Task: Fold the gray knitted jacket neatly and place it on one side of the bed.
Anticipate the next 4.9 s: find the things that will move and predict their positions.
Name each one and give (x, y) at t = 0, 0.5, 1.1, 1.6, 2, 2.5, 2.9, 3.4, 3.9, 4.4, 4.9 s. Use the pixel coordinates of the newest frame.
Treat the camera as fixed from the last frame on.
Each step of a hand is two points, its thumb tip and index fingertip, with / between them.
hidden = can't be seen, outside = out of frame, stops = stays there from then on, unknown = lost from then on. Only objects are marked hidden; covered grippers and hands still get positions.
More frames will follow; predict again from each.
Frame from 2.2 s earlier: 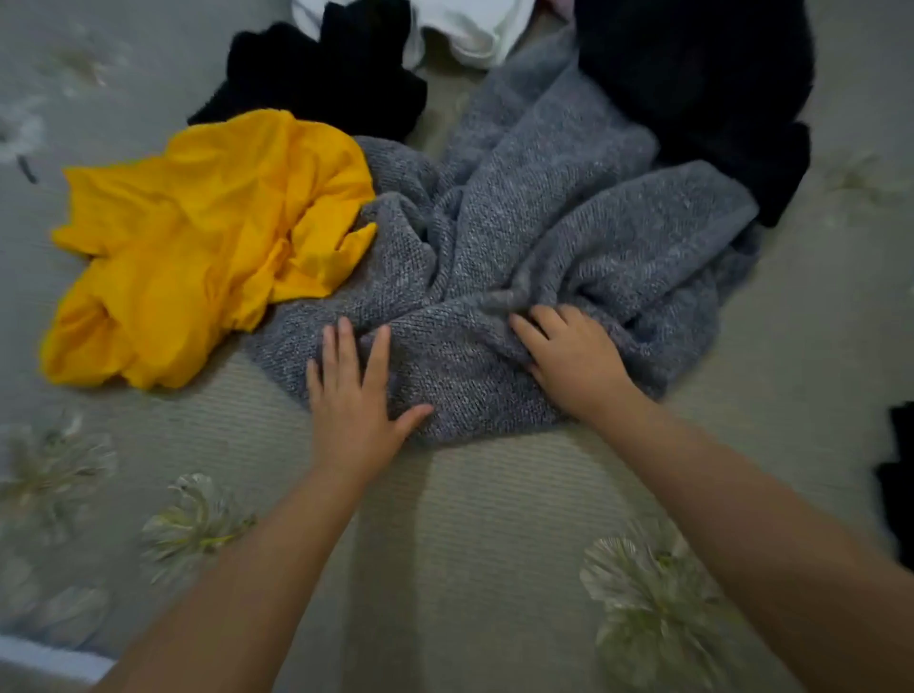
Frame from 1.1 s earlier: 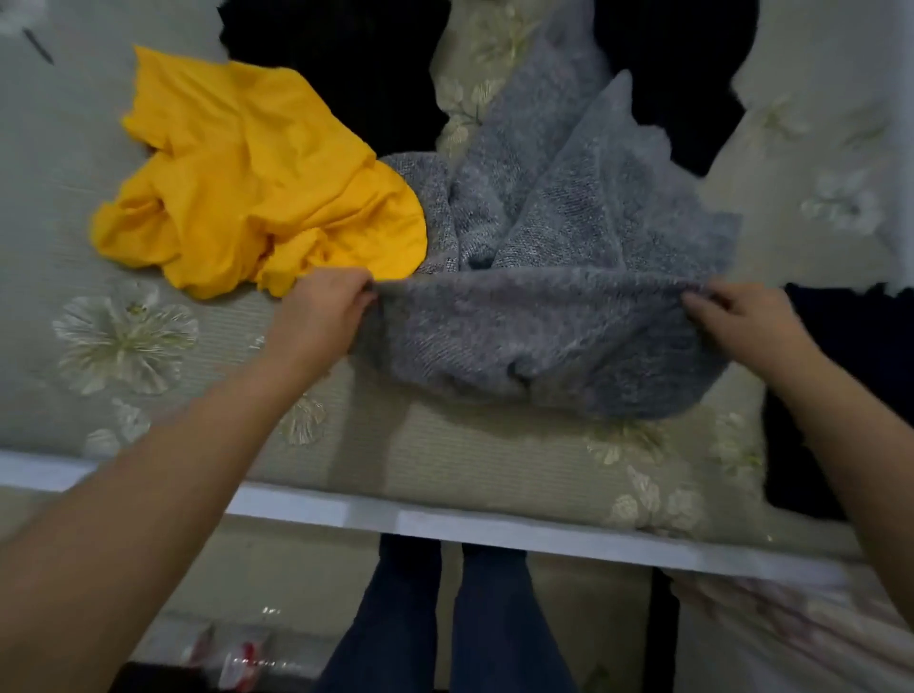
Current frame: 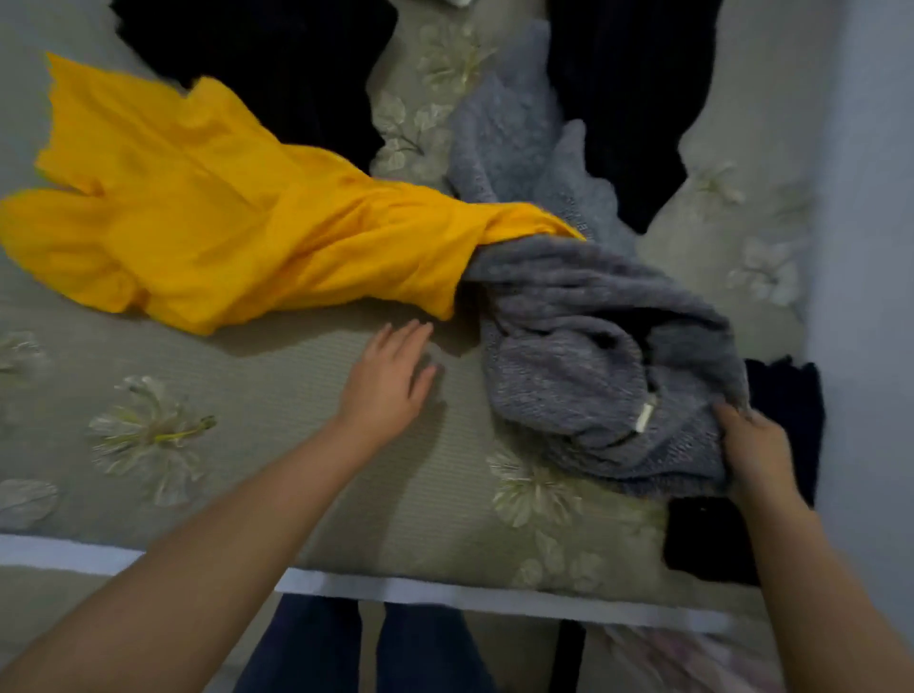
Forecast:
gray knitted jacket: (586, 329) (657, 406) (785, 431) hidden hidden hidden (236, 287) (294, 247) (292, 279) (284, 280) (299, 296)
left hand: (431, 364)/(422, 322) (659, 344)/(675, 294) (823, 314)/(800, 304) unknown
right hand: (705, 401)/(688, 411) (685, 496)/(703, 527) (823, 482)/(840, 511) unknown

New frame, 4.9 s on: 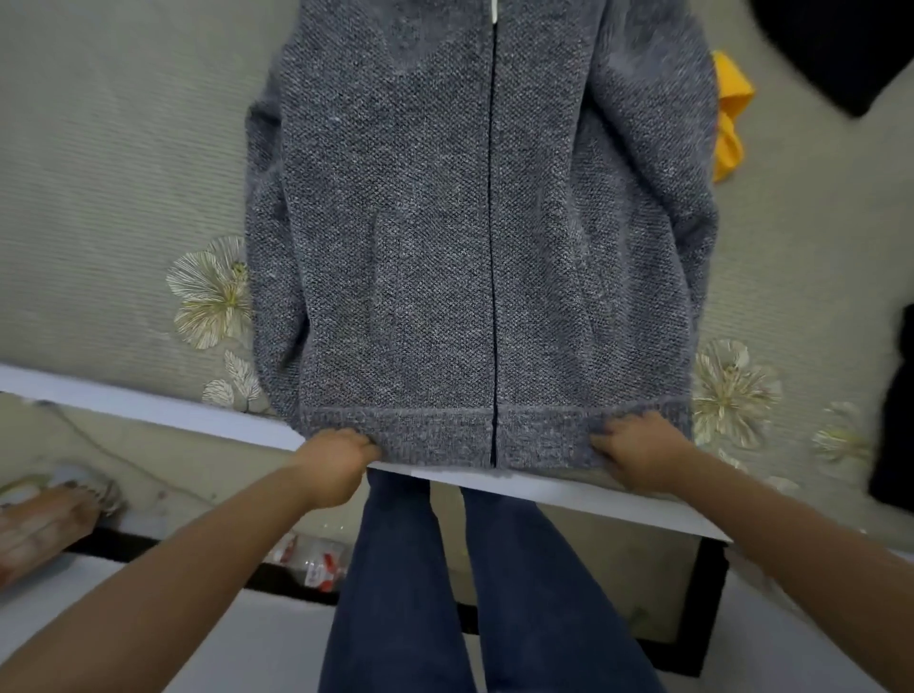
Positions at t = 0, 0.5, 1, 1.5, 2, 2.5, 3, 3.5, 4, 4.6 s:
gray knitted jacket: (486, 221) (478, 186) (380, 146) (272, 70) (246, 66) (261, 84) (394, 41) (525, 183) (507, 153) (492, 121)
left hand: (360, 461)/(381, 447) (265, 301)/(253, 288) outside outside outside outside outside (405, 121)/(399, 82) outside (333, 11)/(340, 22)
right hand: (594, 448)/(587, 439) (388, 274)/(376, 222) (351, 260)/(366, 216) (238, 85)/(241, 42) (257, 157)/(225, 110) (216, 161)/(220, 105) (546, 107)/(560, 86) (637, 167)/(640, 159) (621, 76)/(627, 67) (613, 16)/(617, 9)

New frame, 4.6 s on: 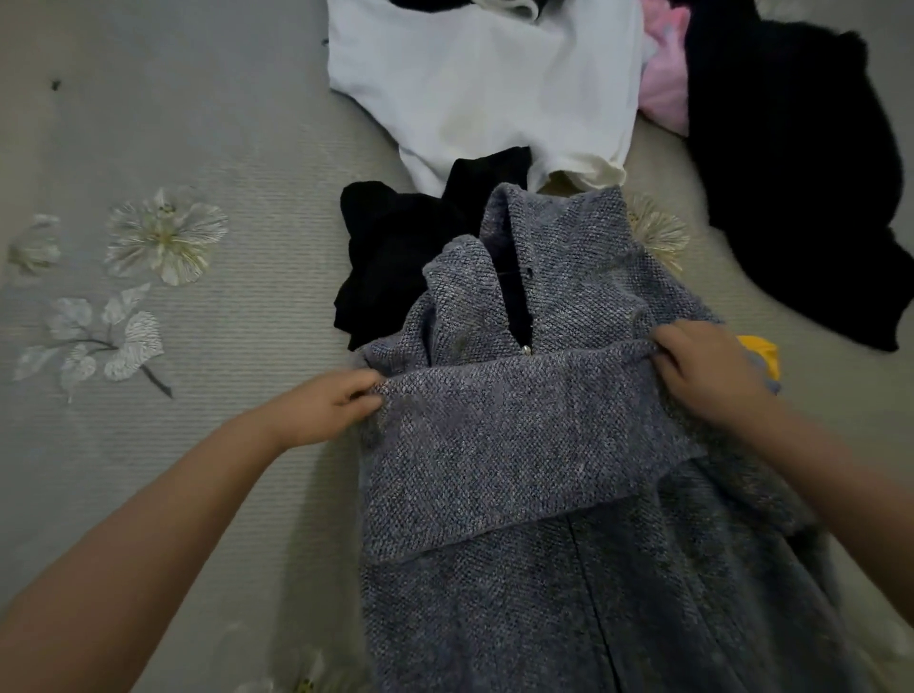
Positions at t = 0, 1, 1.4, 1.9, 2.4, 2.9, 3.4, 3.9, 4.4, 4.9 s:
gray knitted jacket: (571, 486) (529, 445) (564, 472) (583, 488) (687, 519) (685, 566) (544, 524) (551, 496) (537, 515) (530, 484)
left hand: (380, 402)/(383, 398) (422, 407)/(394, 384) (520, 464)/(483, 430) (649, 522)/(629, 466) (691, 496)/(677, 432) (442, 445)/(391, 399) (411, 501)/(389, 478) (466, 474)/(459, 479) (382, 478)/(373, 475) (359, 375)/(338, 395)
right hand: (659, 355)/(658, 345) (576, 318)/(591, 283) (731, 451)/(752, 418) (825, 625)/(834, 602) outside (872, 311)/(838, 287) (626, 428)/(620, 373) (699, 422)/(684, 405) (668, 366)/(658, 331) (689, 232)/(729, 265)

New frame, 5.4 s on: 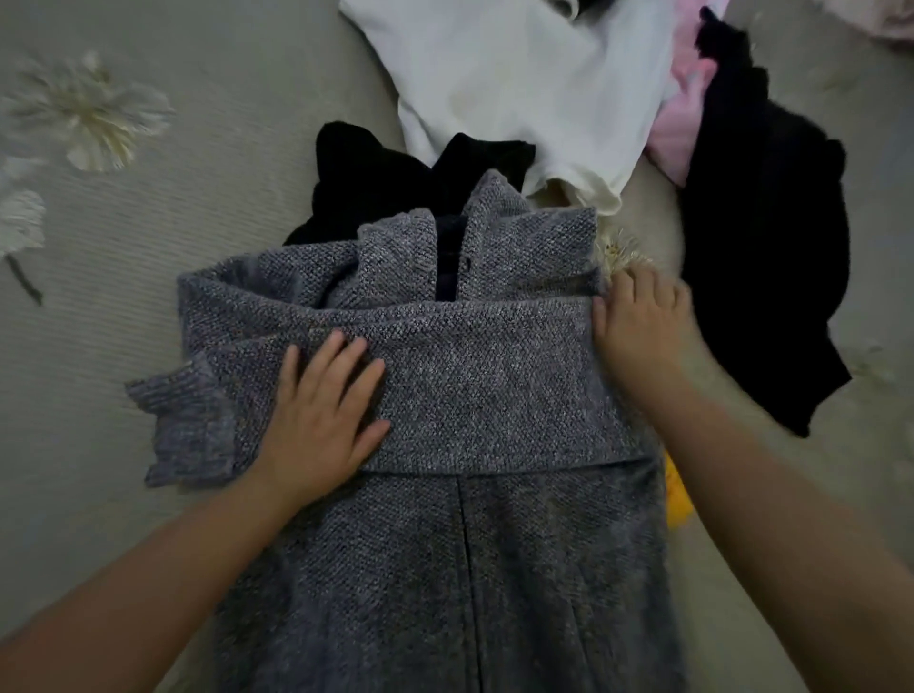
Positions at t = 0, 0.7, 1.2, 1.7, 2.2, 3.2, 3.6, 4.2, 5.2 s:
gray knitted jacket: (443, 450) (466, 461) (463, 448) (435, 409) (459, 482) (467, 530) (474, 569) (484, 592) (461, 560)
left hand: (393, 402)/(367, 358) (419, 442)/(418, 364) (338, 334)/(312, 308) (410, 260)/(384, 242) (442, 323)/(410, 313) (351, 318)/(359, 308) (419, 420)/(392, 410) (428, 495)/(441, 461) outside
right hand: (599, 299)/(621, 285) (632, 427)/(635, 373) (614, 315)/(606, 314) (503, 232)/(514, 235) (543, 333)/(568, 369) (599, 541)/(583, 515) (487, 553)/(478, 480) (570, 488)/(580, 464) outside

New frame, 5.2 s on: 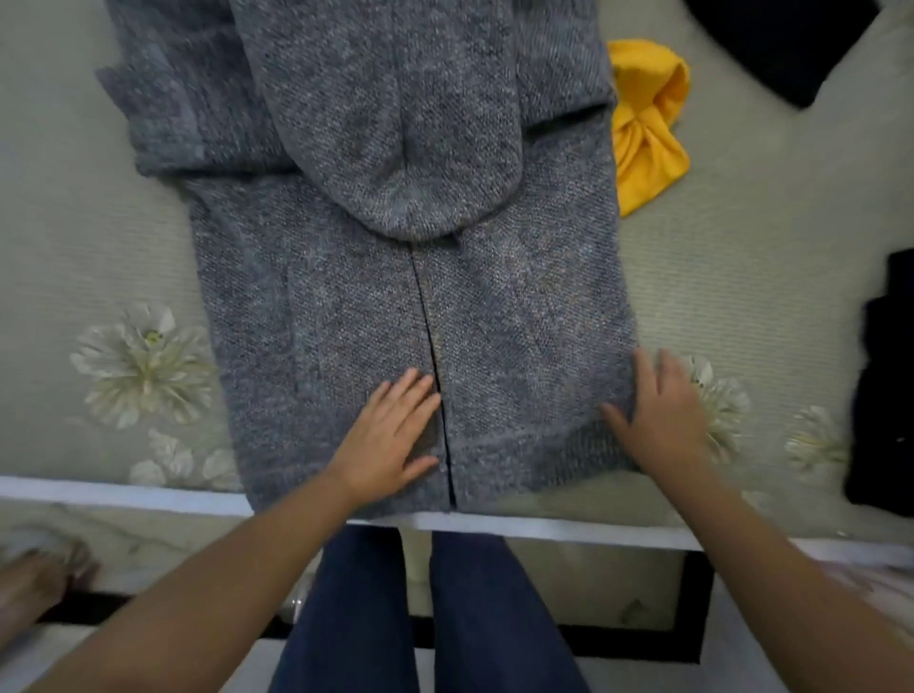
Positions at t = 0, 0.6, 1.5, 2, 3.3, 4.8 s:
gray knitted jacket: (407, 243) (417, 306) (396, 246) (387, 403) (395, 390) (418, 341)
left hand: (419, 477)/(417, 404) (412, 499)/(412, 428) (330, 483)/(356, 439) (235, 621)/(288, 547) (200, 228)/(214, 190) (333, 228)/(308, 154)
right hand: (604, 409)/(638, 358) (675, 421)/(663, 390) (521, 390)/(515, 371) (624, 579)/(598, 556) (641, 281)/(624, 267) (368, 468)/(395, 374)

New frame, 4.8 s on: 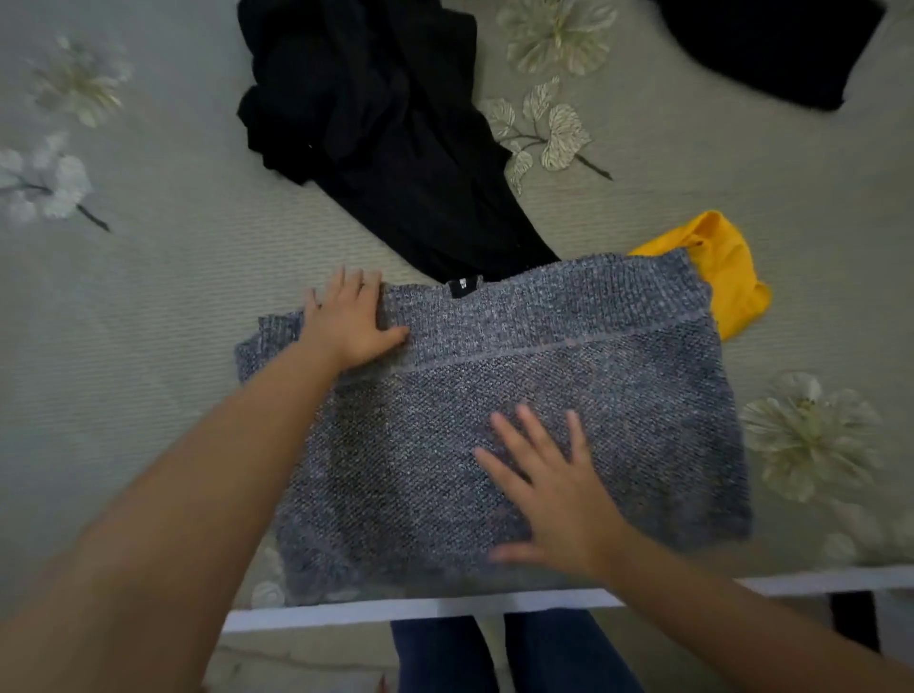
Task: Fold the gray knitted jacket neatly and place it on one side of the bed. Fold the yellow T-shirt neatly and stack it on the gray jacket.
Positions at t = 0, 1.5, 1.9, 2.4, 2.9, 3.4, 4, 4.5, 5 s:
gray knitted jacket: (507, 414) (270, 513) (287, 446) (343, 411) (387, 400) (402, 430) outside outside outside
left hand: (404, 323)/(371, 263) (104, 562)/(132, 545) (183, 580)/(203, 556) (164, 473)/(206, 429) (289, 467)/(321, 446) (297, 431)/(339, 398) outside outside outside
right hand: (488, 558)/(492, 452) (387, 527)/(356, 482) (313, 528)/(323, 472) (228, 532)/(261, 466) (344, 601)/(359, 527) (453, 622)/(462, 517) outside outside outside

